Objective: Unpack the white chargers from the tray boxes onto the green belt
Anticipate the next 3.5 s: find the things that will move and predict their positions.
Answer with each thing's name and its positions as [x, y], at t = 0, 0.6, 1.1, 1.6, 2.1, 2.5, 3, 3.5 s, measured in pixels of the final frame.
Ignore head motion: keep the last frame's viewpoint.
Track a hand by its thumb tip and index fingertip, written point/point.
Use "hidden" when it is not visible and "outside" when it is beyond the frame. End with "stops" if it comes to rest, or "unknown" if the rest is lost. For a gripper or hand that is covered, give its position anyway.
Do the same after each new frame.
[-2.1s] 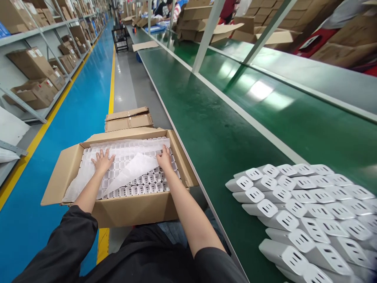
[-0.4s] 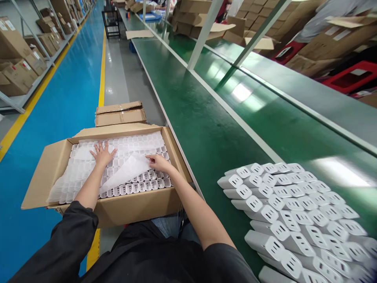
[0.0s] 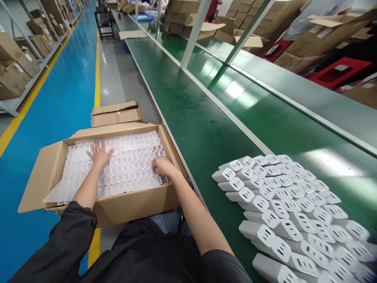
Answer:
right hand: [159, 167]/[154, 172] [160, 174]/[152, 168] [156, 171]/[154, 168] [152, 167]/[154, 167] [160, 166]/[159, 166] [157, 163]/[154, 156] [145, 158]/[149, 149] unknown

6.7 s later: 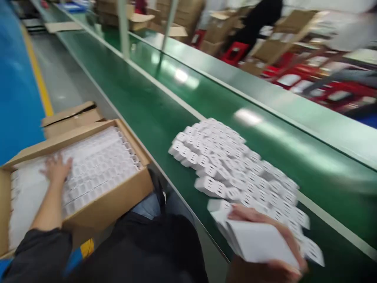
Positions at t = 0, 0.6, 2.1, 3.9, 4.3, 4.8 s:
bunch of white chargers: [256, 237] [81, 147] [83, 145] hidden hidden hidden
left hand: [75, 158]/[65, 155] [69, 160]/[59, 158] [83, 148]/[81, 153] [71, 164]/[72, 160] [133, 151]/[137, 141] [207, 187]/[220, 185]
right hand: [283, 258]/[252, 220] [97, 135]/[89, 142] [98, 138]/[89, 141] [113, 129]/[97, 131] [260, 235]/[273, 223] [314, 279]/outside

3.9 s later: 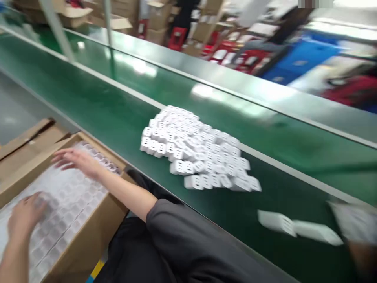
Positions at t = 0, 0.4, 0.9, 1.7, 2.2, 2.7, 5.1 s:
white charger: [277, 222] [277, 222] [271, 215] [141, 196] [99, 204] outside hidden
left hand: [45, 199]/[46, 195] [110, 162]/[110, 151] [180, 175]/[189, 169] [143, 200]/[137, 189] [90, 216]/[91, 201] outside [220, 178]/[216, 168]
right hand: [77, 150]/[60, 158] [224, 200]/[229, 188] [264, 215]/[312, 203] [144, 202]/[138, 187] [109, 205]/[101, 197] [119, 193]/[115, 191] [287, 211]/[297, 194]

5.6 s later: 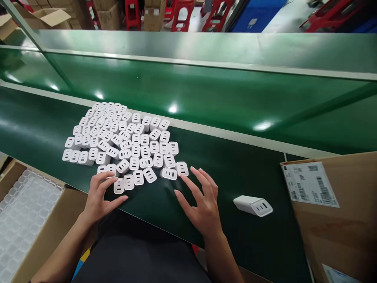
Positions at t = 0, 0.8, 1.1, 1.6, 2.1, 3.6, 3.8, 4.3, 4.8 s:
white charger: [119, 186] [119, 186] [122, 185] [120, 191] [134, 190] hidden hidden hidden hidden
white charger: [128, 182] [128, 182] [128, 182] [131, 184] [144, 188] [157, 189] stops
white charger: [138, 178] [138, 178] [138, 178] [141, 180] [154, 184] [168, 186] [167, 182] [167, 188] [167, 190]
white charger: [150, 175] [148, 173] [148, 174] [150, 174] hidden [181, 196] [177, 187] [179, 192] [178, 194]
left hand: [123, 190]/[117, 178] [117, 198]/[109, 194] [124, 194]/[118, 186] [113, 192]/[119, 188] [135, 203]/[138, 188] [158, 196]/[163, 177] [163, 196]/[168, 174] [164, 196]/[166, 179] [162, 196]/[165, 178]
right hand: [179, 189]/[180, 175] [142, 189]/[134, 177] [141, 191]/[134, 179] [137, 192]/[129, 183] [146, 200]/[135, 190] [192, 197]/[182, 179] [187, 191]/[180, 174] [178, 198]/[177, 179] [166, 199]/[167, 179]

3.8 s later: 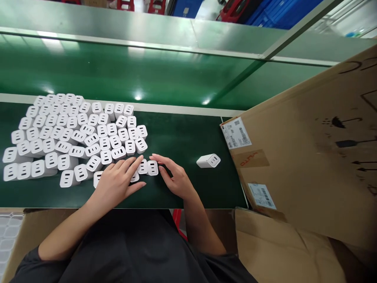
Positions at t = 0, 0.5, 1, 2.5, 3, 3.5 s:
white charger: [134, 175] [134, 174] [134, 175] [111, 181] [122, 178] [126, 178]
white charger: [143, 167] [144, 171] [144, 173] [123, 179] [123, 179] [134, 176]
white charger: [153, 167] [154, 172] [154, 173] [133, 176] [142, 176] [143, 176]
left hand: [142, 181]/[142, 158] [143, 179]/[141, 164] [141, 181]/[140, 163] [103, 189]/[98, 175] [122, 194]/[124, 174] [135, 184]/[130, 166]
right hand: [162, 168]/[152, 155] [155, 177]/[150, 160] [145, 182]/[141, 163] [144, 181]/[135, 165] [140, 184]/[133, 163] [140, 182]/[135, 161]

